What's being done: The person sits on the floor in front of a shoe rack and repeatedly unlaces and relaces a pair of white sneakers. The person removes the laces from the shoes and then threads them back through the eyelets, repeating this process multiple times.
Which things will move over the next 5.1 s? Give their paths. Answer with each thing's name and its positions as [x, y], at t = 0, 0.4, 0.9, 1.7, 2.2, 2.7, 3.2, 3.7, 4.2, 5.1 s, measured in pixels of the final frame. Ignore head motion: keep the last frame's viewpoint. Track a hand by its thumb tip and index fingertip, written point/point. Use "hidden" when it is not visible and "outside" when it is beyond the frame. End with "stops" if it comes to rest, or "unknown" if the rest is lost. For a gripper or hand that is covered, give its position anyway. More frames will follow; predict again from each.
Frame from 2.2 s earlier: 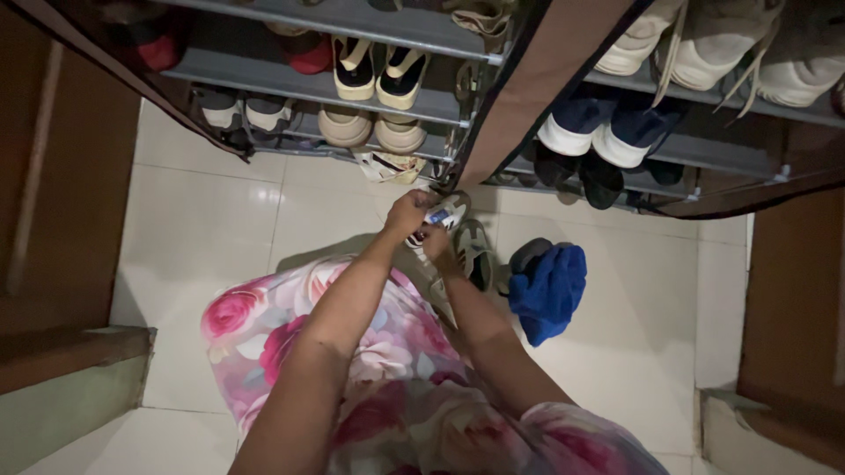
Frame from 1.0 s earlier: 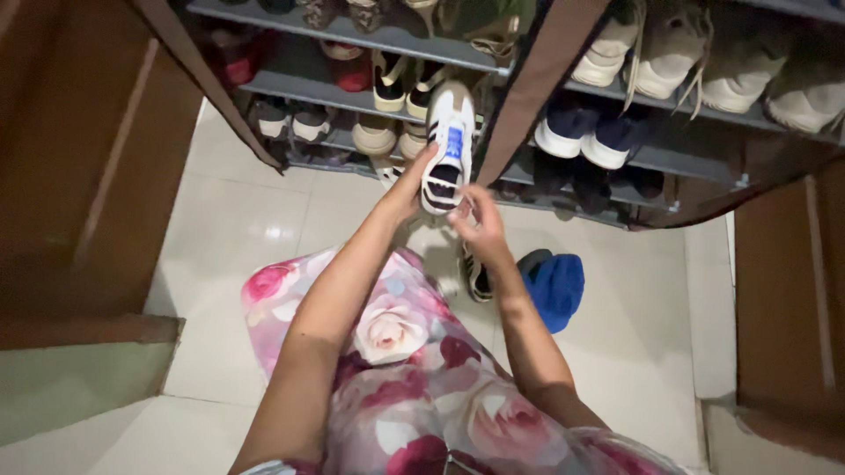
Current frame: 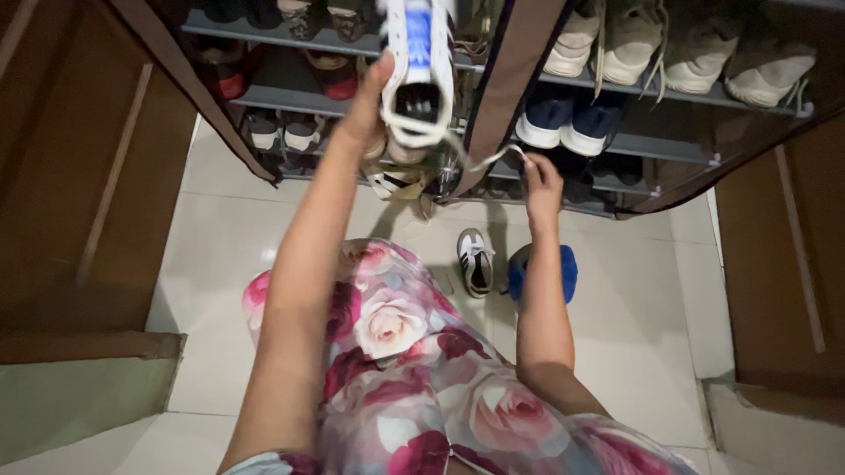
white sneaker with black stripes and blue tongue label: [419, 59] [470, 92] [487, 102] [442, 84] [465, 128] [461, 142] [464, 149] stops
white shoelace: [452, 140] [461, 195] [450, 183] [465, 138] [462, 200] [453, 214] [456, 218] [460, 225] [450, 217] [455, 214]
left hand: [383, 58]/[428, 57] [436, 91]/[482, 97] [457, 98]/[490, 107] [426, 96]/[452, 97] [448, 130]/[473, 126] [447, 148]/[469, 143] [451, 156]/[466, 145] [455, 160]/[465, 149] [462, 152]/[464, 137] [474, 150]/[462, 141]
right hand: [526, 162]/[523, 159] [502, 151]/[498, 145] [500, 155]/[499, 155] [578, 140]/[577, 148] [519, 144]/[535, 117] [505, 148]/[501, 123] [502, 140]/[503, 137] [498, 145]/[498, 139] [485, 153]/[493, 119] [486, 141]/[491, 135]

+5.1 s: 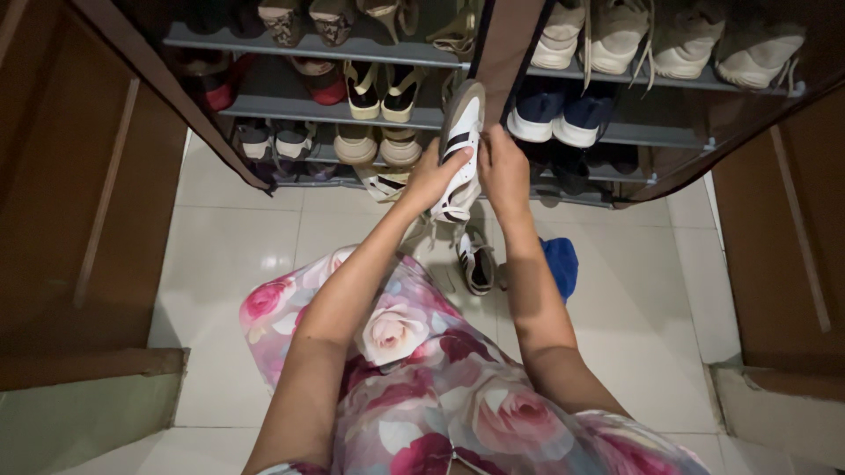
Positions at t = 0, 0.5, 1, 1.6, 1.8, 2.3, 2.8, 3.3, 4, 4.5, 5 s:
white sneaker with black stripes and blue tongue label: [459, 150] [458, 150] [453, 141] [452, 138] [454, 139] [457, 139] [454, 133] [450, 131] [464, 135] [493, 140] [461, 144]
white shoelace: [452, 215] [453, 214] [450, 208] [446, 208] [442, 208] [442, 207] [443, 202] [445, 201] [448, 204] [478, 209] [517, 140]
left hand: [469, 149]/[456, 140] [469, 153]/[452, 142] [458, 145]/[453, 128] [453, 141]/[450, 124] [458, 146]/[449, 124] [462, 145]/[451, 129] [457, 139]/[445, 121] [450, 138]/[445, 118] [469, 140]/[457, 122] [490, 139]/[496, 132] [462, 147]/[453, 135]
right hand: [480, 140]/[484, 134] [478, 145]/[483, 133] [473, 134]/[473, 125] [478, 132]/[479, 122] [474, 133]/[476, 124] [477, 134]/[484, 128] [477, 133]/[481, 124] [479, 127]/[482, 115] [484, 131]/[486, 118] [522, 148]/[523, 142] [647, 155]/[666, 150]

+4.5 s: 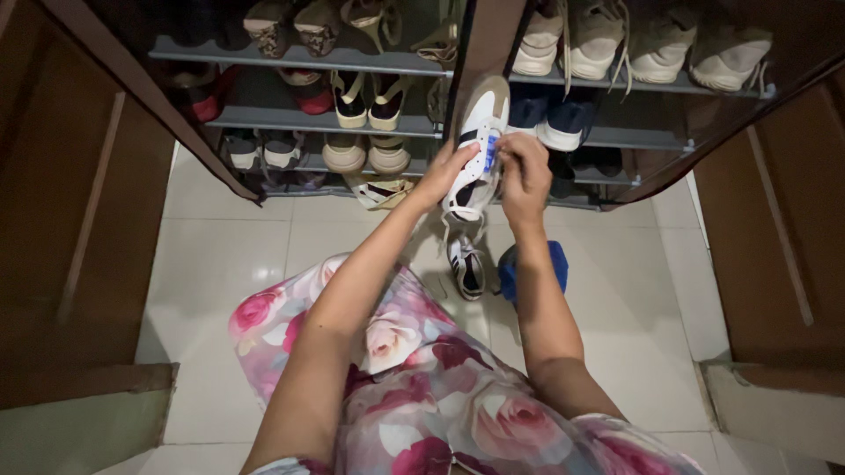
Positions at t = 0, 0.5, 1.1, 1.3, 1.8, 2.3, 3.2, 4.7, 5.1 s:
white sneaker with black stripes and blue tongue label: [478, 148] [448, 153] [405, 144] [404, 133] [389, 125] [381, 136] [404, 149] [418, 156] [413, 156]
white shoelace: [465, 215] [500, 146] [437, 183] [437, 173] [442, 145] [415, 178] [428, 195] [418, 149] [415, 148]
left hand: [475, 147]/[481, 140] [448, 156]/[440, 144] [401, 152]/[399, 141] [399, 143]/[400, 128] [388, 136]/[382, 116] [389, 147]/[367, 130] [396, 159]/[401, 140] [405, 152]/[410, 136] [401, 151]/[406, 132]
right hand: [506, 155]/[506, 149] [623, 157]/[641, 152] [503, 131]/[487, 126] [450, 147]/[452, 143] [468, 149]/[466, 126] [408, 168]/[416, 171] [425, 145]/[426, 141] [423, 154]/[425, 150] [419, 157]/[421, 152]

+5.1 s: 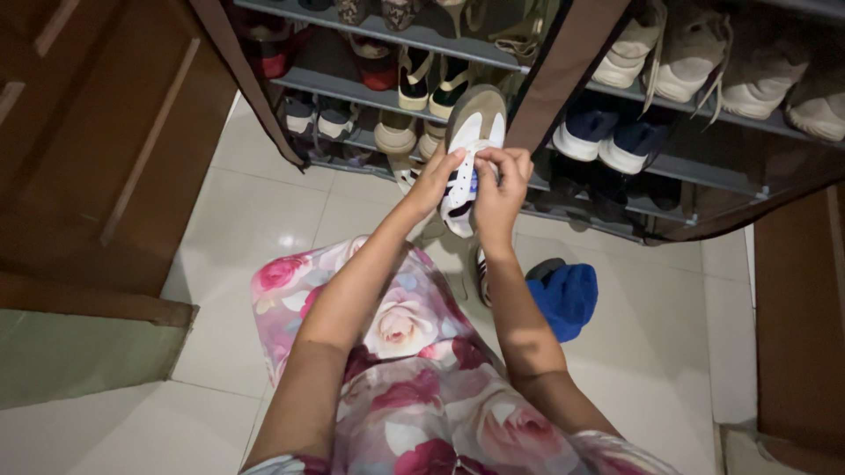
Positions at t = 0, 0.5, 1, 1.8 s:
white sneaker with black stripes and blue tongue label: [470, 158] [474, 158] [479, 154] [457, 142]
white shoelace: [475, 152] [484, 145] [491, 142] [473, 130]
right hand: [478, 162]/[481, 157] [480, 159]/[483, 156] [485, 155]/[486, 152] [469, 149]/[477, 132]

